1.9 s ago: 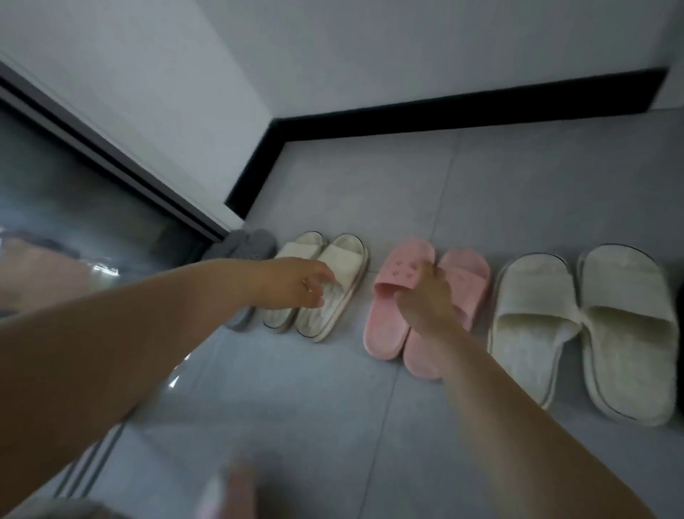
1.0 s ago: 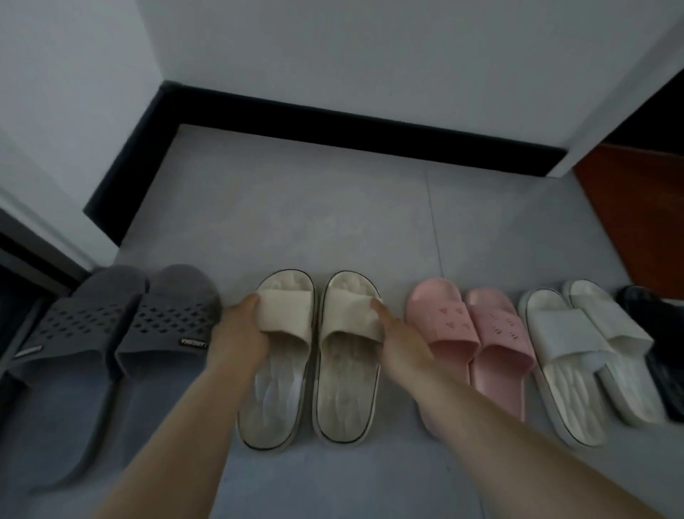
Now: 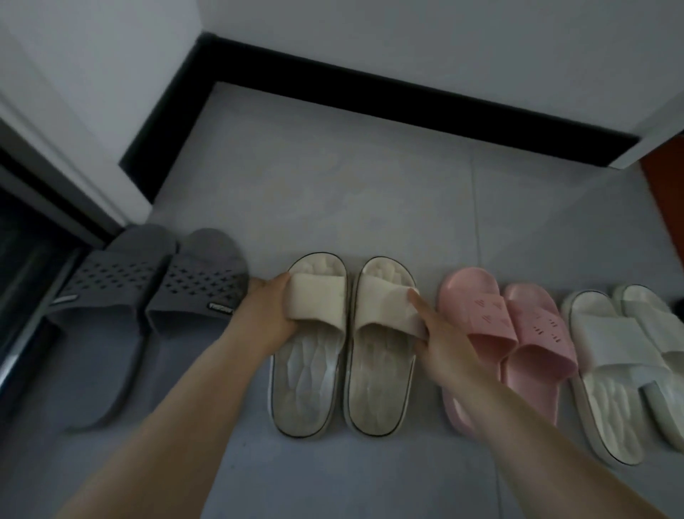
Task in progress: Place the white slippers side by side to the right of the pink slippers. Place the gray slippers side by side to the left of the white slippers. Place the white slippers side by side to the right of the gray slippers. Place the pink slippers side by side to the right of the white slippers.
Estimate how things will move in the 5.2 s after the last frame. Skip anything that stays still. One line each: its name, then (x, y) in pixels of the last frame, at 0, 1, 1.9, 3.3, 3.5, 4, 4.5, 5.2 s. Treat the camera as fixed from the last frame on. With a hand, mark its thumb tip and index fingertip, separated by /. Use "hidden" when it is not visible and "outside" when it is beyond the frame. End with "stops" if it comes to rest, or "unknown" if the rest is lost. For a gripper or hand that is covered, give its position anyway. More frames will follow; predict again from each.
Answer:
gray perforated slipper: (102, 321) (102, 294) (108, 328) hidden hidden hidden hidden hidden
gray perforated slipper: (192, 316) (177, 335) (285, 303) stops
white slipper with black trim: (310, 342) (308, 340) (303, 358) (303, 342) stops
pink slipper: (476, 340) (476, 340) (476, 340) (485, 357) (473, 357) (471, 380) (477, 380) (496, 385)
pink slipper: (537, 353) (537, 353) (537, 353) (532, 368) (530, 367) (522, 380) (519, 379) (529, 379)
left hand: (297, 319)/(294, 284) (131, 311)/(106, 271) (286, 322)/(287, 275) (496, 328)/(504, 278) (489, 348)/(484, 291) (480, 365)/(475, 304) (476, 363)/(474, 303) (481, 363)/(477, 296)
right hand: (413, 335)/(408, 288) (225, 341)/(231, 284) (412, 348)/(398, 301) (558, 365)/(544, 316) (571, 362)/(542, 316) (559, 372)/(532, 324) (561, 378)/(541, 329) (558, 368)/(540, 320)

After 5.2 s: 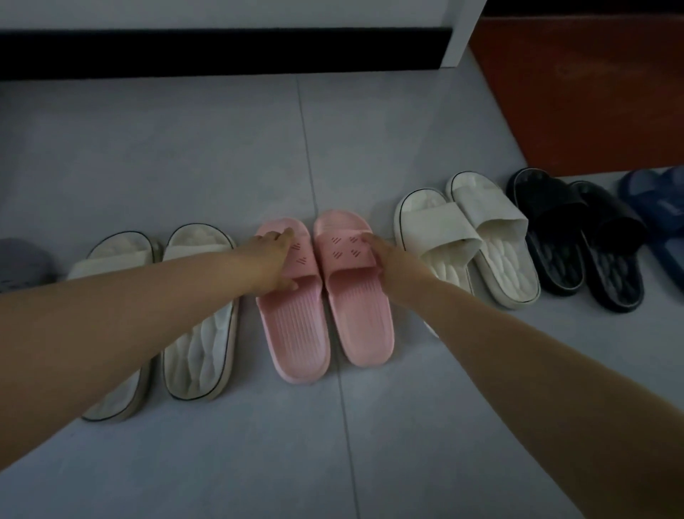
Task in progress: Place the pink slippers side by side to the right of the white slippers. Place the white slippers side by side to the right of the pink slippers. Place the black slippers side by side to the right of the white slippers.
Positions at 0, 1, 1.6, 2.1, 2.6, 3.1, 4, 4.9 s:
pink slipper: (292, 300) (411, 245) (411, 245) (411, 245) (411, 245) hidden hidden hidden
pink slipper: (355, 287) (356, 263) stops
white slipper with black trim: (438, 251) (443, 274) (441, 273) (437, 262) stops
white slipper with black trim: (494, 238) (512, 278) (499, 266) stops
black slipper with white trim: (547, 230) (547, 230) (547, 230) (550, 229) (548, 253) (555, 252) (563, 252) (563, 244)
left hand: (300, 286)/(291, 225) (434, 257)/(409, 233) (434, 255)/(421, 227) (564, 215)/(552, 163) (564, 239)/(547, 196) (567, 237)/(552, 198) (555, 239)/(556, 203) (634, 243)/(615, 194)
right hand: (382, 269)/(360, 230) (518, 262)/(485, 221) (515, 251)/(501, 206) (627, 244)/(623, 202) (640, 239)/(626, 208) (640, 262)/(642, 220) (640, 268)/(645, 220) outside

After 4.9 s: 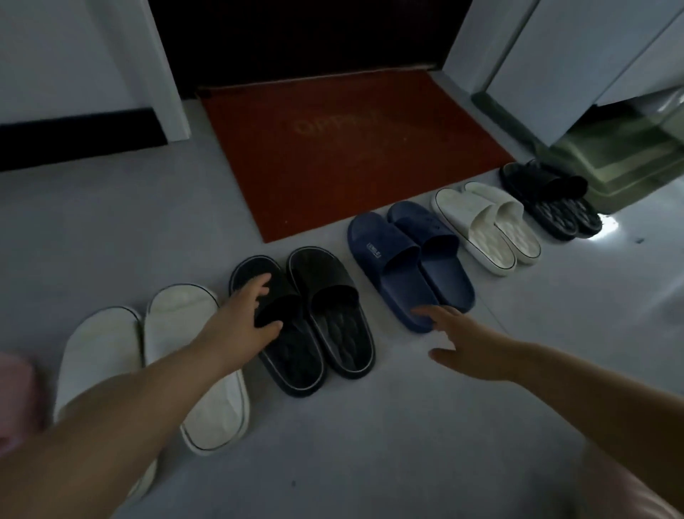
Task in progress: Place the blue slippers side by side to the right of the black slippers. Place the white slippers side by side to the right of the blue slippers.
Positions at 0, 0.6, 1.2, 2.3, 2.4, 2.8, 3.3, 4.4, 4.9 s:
navy blue slipper: (392, 270) (391, 277) (392, 277) (397, 255) stops
black slipper with white trim: (566, 196) (566, 196) (566, 196) (566, 196) (566, 196) (566, 196) (570, 191) (562, 177) (580, 184)
left hand: (285, 322)/(271, 271) (398, 270)/(365, 239) (387, 266)/(368, 244) (476, 214)/(460, 195) (479, 213)/(463, 194) (481, 214)/(465, 196) (483, 225)/(475, 204) (482, 232)/(475, 206) (476, 224)/(464, 202)
right hand: (425, 350)/(411, 305) (440, 240)/(428, 214) (445, 243)/(429, 217) (524, 211)/(515, 203) (524, 210)/(516, 200) (526, 204)/(515, 198) (559, 191)/(577, 178) (560, 182)/(580, 162) (517, 208)/(511, 188)

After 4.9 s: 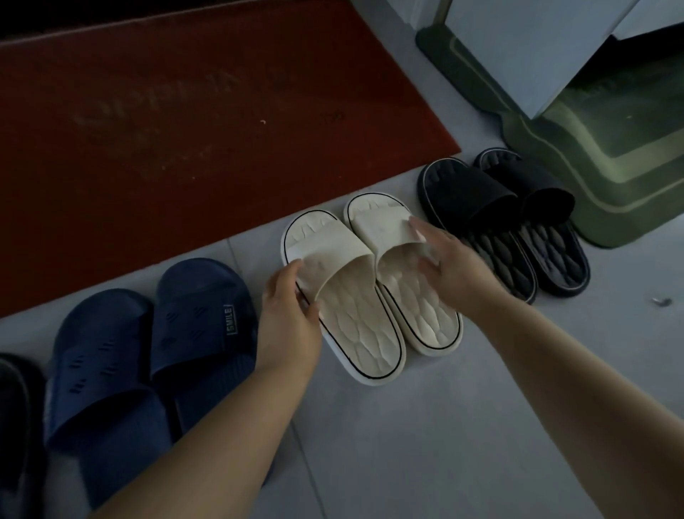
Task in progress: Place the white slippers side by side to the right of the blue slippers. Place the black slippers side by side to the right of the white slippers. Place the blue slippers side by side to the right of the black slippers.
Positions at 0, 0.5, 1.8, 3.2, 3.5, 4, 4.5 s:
black slipper with white trim: (19, 433) (19, 433) (19, 433) (16, 444) (11, 447) stops
white slipper with black trim: (343, 295) (344, 278) (344, 278) (344, 278) hidden hidden hidden
white slipper with black trim: (404, 272) (393, 257) (393, 257) hidden hidden hidden hidden
left hand: (317, 298)/(301, 254) (308, 305)/(287, 246) outside outside outside outside outside
right hand: (414, 257)/(411, 216) (406, 266)/(401, 216) (41, 496)/(18, 407) outside outside outside outside

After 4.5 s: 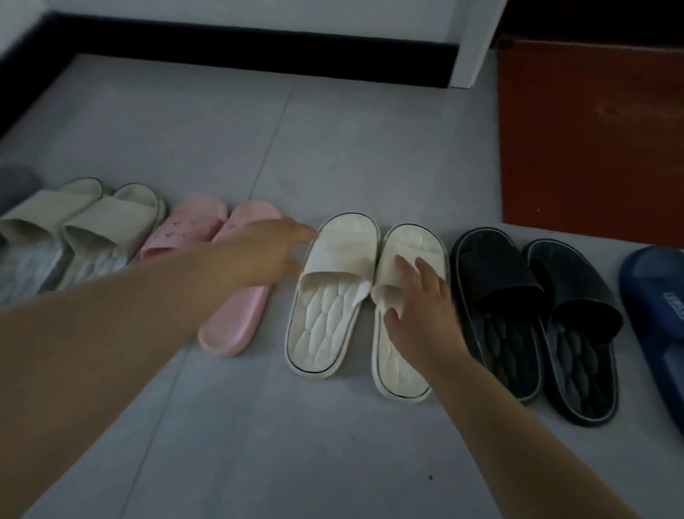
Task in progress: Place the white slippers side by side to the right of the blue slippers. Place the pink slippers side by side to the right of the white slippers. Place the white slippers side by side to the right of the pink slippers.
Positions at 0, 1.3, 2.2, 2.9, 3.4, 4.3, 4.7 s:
white slipper with black trim: (45, 235) (45, 235) (45, 235) (41, 250) (74, 247) (71, 218) (71, 218)
white slipper with black trim: (110, 235) (110, 235) (110, 235) (110, 235) (106, 254) (117, 236) (117, 236)
pink slipper: (184, 230) (199, 271) (176, 277) (162, 254) (162, 254) (181, 265) (191, 266)
pink slipper: (242, 280) (254, 280) (238, 283) (186, 257) (186, 257) (237, 279) (244, 277)
white slipper with black trim: (409, 310) (398, 298) stops
left hand: (300, 264)/(316, 229) (189, 267)/(193, 230) (160, 278)/(189, 233) (18, 209)/(34, 195) outside/(4, 207) (171, 246)/(190, 212) (176, 245)/(194, 215)
right hand: (391, 304)/(398, 253) (268, 264)/(264, 235) (251, 268)/(252, 235) (86, 262)/(81, 222) (93, 239)/(96, 214) (252, 277)/(264, 243) (256, 273)/(265, 240)

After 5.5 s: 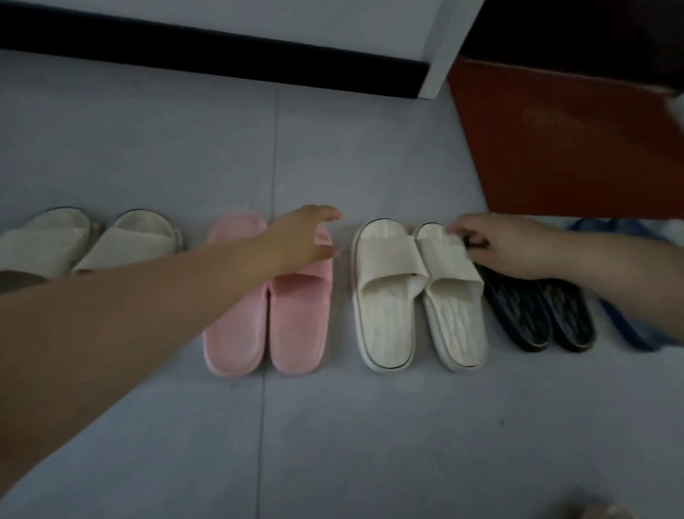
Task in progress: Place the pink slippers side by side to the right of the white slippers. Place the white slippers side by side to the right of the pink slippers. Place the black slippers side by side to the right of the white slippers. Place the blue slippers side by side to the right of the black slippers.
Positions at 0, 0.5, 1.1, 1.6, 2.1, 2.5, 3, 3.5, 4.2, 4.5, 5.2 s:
white slipper with black trim: (386, 294) (390, 292) (387, 286) (402, 256) (402, 256) (402, 256) (402, 256) (402, 256) (402, 256) (402, 256) hidden
white slipper with black trim: (452, 296) (453, 293) (468, 272) stops
black slipper with white trim: (515, 300) (515, 300) (515, 300) (514, 281) stops
black slipper with white trim: (566, 307) (566, 307) (566, 307) (551, 287) stops
navy blue slipper: (620, 289) (620, 289) (620, 289) (620, 289) (620, 289) (620, 289) (617, 287) (608, 278) stops
navy blue slipper: (657, 268) (657, 268) (657, 268) (657, 268) (657, 268) (657, 268) (674, 273) (670, 269) stops
left hand: (337, 251)/(339, 210) (407, 275)/(392, 235) (393, 279)/(384, 241) (519, 274)/(494, 227) (520, 271)/(501, 230) (573, 272)/(557, 224) (565, 268)/(557, 230) (575, 276)/(571, 242) (575, 265)/(572, 241) (566, 268)/(559, 240) (557, 262)/(554, 231)
right hand: (465, 254)/(444, 232) (472, 282)/(473, 243) (527, 283)/(512, 258) (571, 289)/(569, 245) (585, 285)/(583, 252) (661, 273)/outside (664, 279)/outside (649, 267)/outside (646, 270)/outside (662, 294)/outside (675, 308)/(682, 286)

